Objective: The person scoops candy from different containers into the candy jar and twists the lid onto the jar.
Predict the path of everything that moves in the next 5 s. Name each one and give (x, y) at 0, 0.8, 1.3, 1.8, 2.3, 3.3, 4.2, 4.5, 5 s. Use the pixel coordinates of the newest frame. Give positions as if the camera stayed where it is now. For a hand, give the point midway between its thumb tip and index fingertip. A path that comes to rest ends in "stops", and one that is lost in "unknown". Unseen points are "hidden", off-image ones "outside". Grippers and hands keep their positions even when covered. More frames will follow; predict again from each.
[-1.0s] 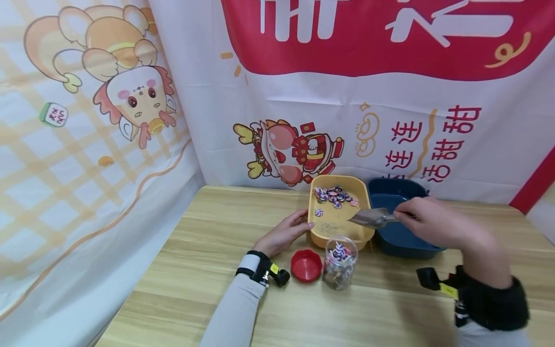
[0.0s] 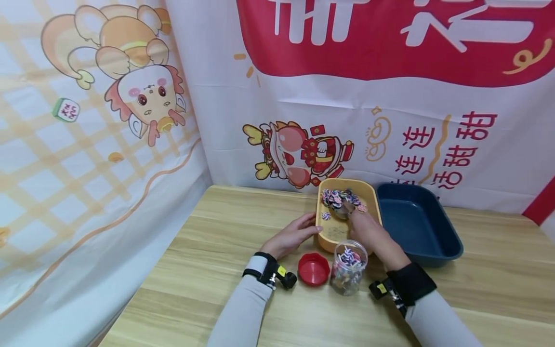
metal scoop: (340, 208) (340, 206) (341, 202) (355, 178) (384, 179) (402, 251) (379, 222) (356, 220) (345, 205)
colorful swirl candies: (335, 200) (334, 199) (331, 197) (340, 170) (388, 184) (374, 255) (341, 198) stops
right hand: (345, 226) (345, 221) (347, 218) (364, 194) (400, 197) (416, 250) (387, 227) (363, 224) (349, 222)

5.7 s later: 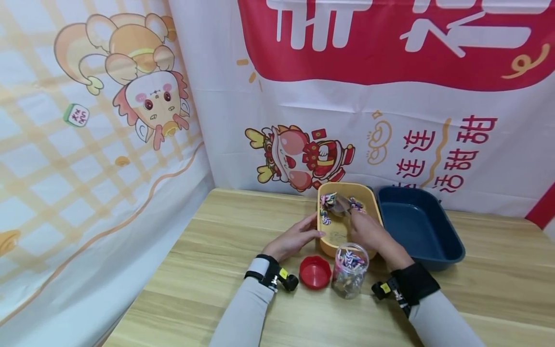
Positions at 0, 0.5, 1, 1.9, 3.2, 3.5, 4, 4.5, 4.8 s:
metal scoop: (339, 205) (340, 204) (340, 183) (402, 219) (402, 249) (387, 230) (365, 230) (357, 212) (349, 209)
colorful swirl candies: (330, 201) (330, 200) (329, 174) (404, 223) (346, 207) (346, 207) (346, 207) (346, 207) (339, 202)
right hand: (345, 226) (345, 224) (347, 202) (424, 226) (421, 249) (399, 235) (371, 230) (358, 226) (353, 229)

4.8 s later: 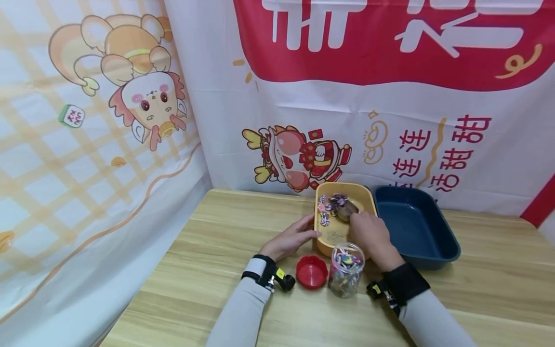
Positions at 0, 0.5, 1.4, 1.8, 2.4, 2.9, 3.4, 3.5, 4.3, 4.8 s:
metal scoop: (346, 209) (339, 209) (344, 206) (341, 207) (338, 205) (339, 190) (371, 203) (382, 214) (398, 256) (399, 253)
colorful swirl candies: (336, 202) (331, 201) (336, 203) (331, 201) (332, 203) (335, 189) (367, 204) (377, 214) (363, 259) (350, 254)
right hand: (350, 229) (343, 228) (346, 226) (346, 225) (344, 223) (344, 212) (388, 225) (400, 235) (418, 259) (416, 253)

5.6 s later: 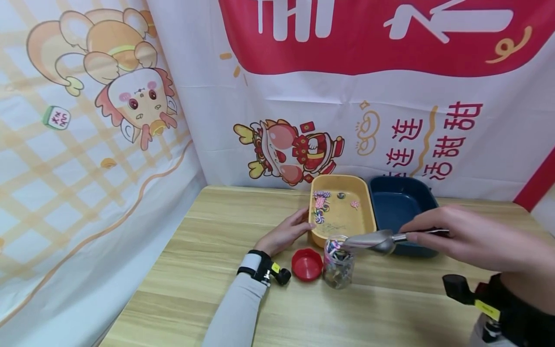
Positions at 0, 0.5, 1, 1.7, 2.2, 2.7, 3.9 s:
metal scoop: (380, 241) (386, 245) (396, 233) (394, 265) (394, 271) stops
red jar lid: (307, 264) (307, 264) (307, 264) (307, 264) (307, 265) (313, 245) hidden
right hand: (396, 241) (403, 243) (416, 245) (418, 270) (432, 267) (375, 256) unknown

